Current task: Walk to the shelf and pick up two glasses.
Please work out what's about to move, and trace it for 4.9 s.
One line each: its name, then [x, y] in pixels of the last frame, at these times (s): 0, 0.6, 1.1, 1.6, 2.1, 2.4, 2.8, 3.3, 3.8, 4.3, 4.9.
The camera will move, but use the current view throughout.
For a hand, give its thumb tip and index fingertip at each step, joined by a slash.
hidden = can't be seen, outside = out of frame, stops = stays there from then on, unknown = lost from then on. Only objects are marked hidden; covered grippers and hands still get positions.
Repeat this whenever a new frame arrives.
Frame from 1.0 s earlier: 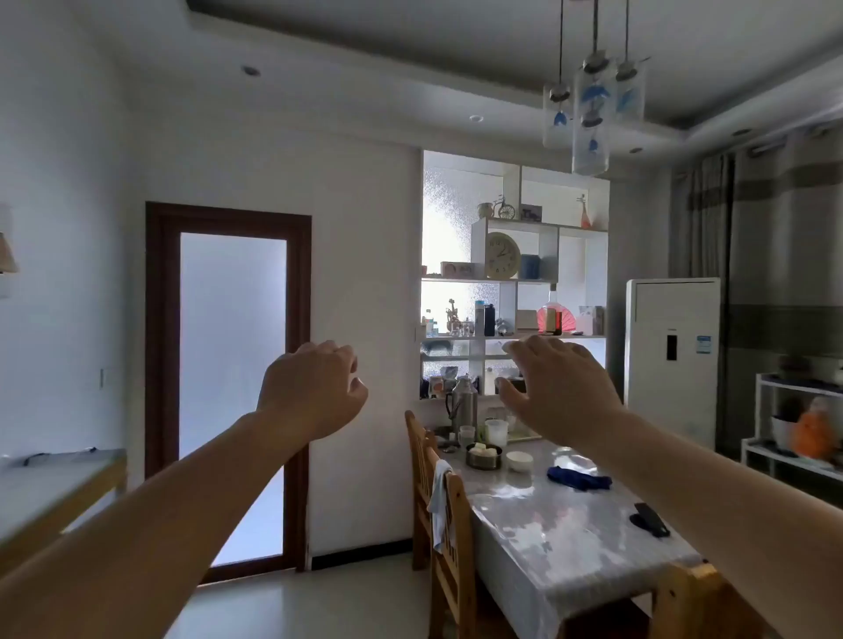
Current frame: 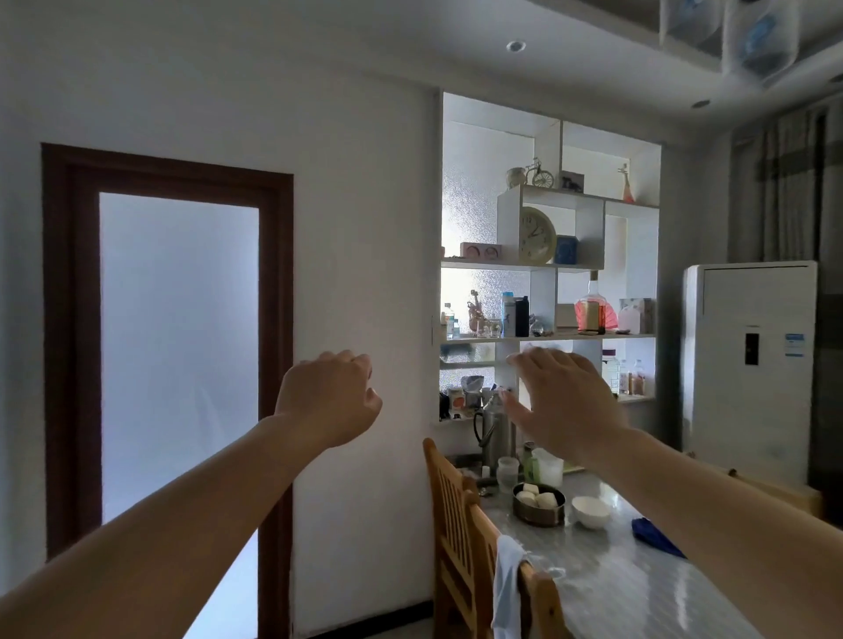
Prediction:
left hand: [373, 378]/[366, 369] [404, 343]/[399, 337] [412, 331]/[409, 326] [422, 332]/[421, 329] [451, 326]/[450, 323] [466, 329]/[463, 324] [475, 330]/[471, 327] [489, 326]/[479, 326] [488, 325]/[481, 326] [483, 326]/[482, 331] [488, 322]/[487, 327]
right hand: [502, 389]/[509, 360] [471, 348]/[480, 332] [458, 339]/[466, 327] [458, 337]/[466, 329] [479, 335]/[486, 327] [490, 335]/[496, 327] [490, 334]/[497, 328] [492, 329]/[501, 327] [492, 327]/[497, 328] [490, 328]/[492, 329] [500, 327]/[502, 330]

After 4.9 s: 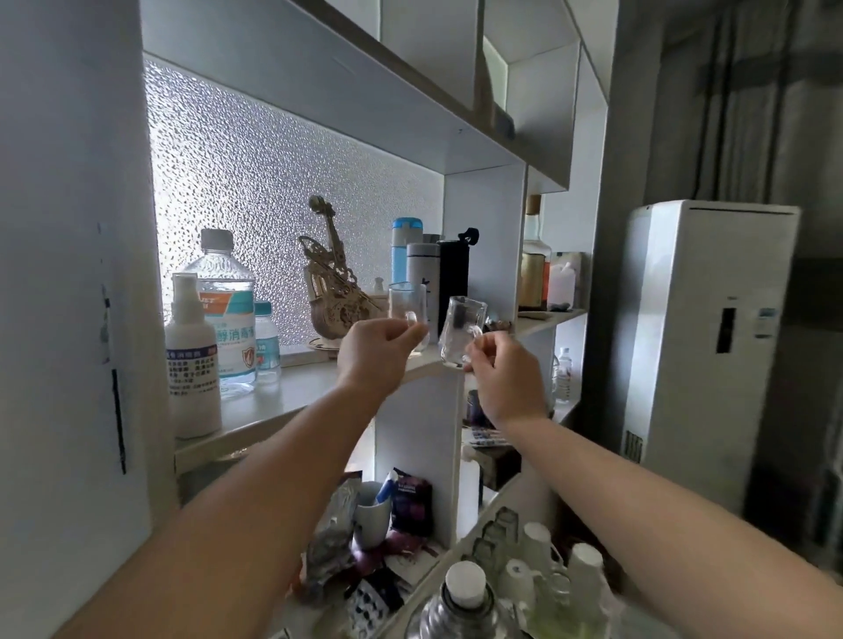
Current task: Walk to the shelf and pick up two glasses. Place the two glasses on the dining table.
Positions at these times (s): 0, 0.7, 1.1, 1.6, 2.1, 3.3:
small clear glass mug: [407, 310] [618, 395] [819, 503] outside outside outside
small clear glass mug: [462, 329] [729, 423] outside outside hidden hidden
left hand: [428, 321]/[422, 344] [653, 417]/[647, 424] outside outside outside unknown
right hand: [469, 340]/[472, 350] [740, 445]/[743, 453] outside outside unknown

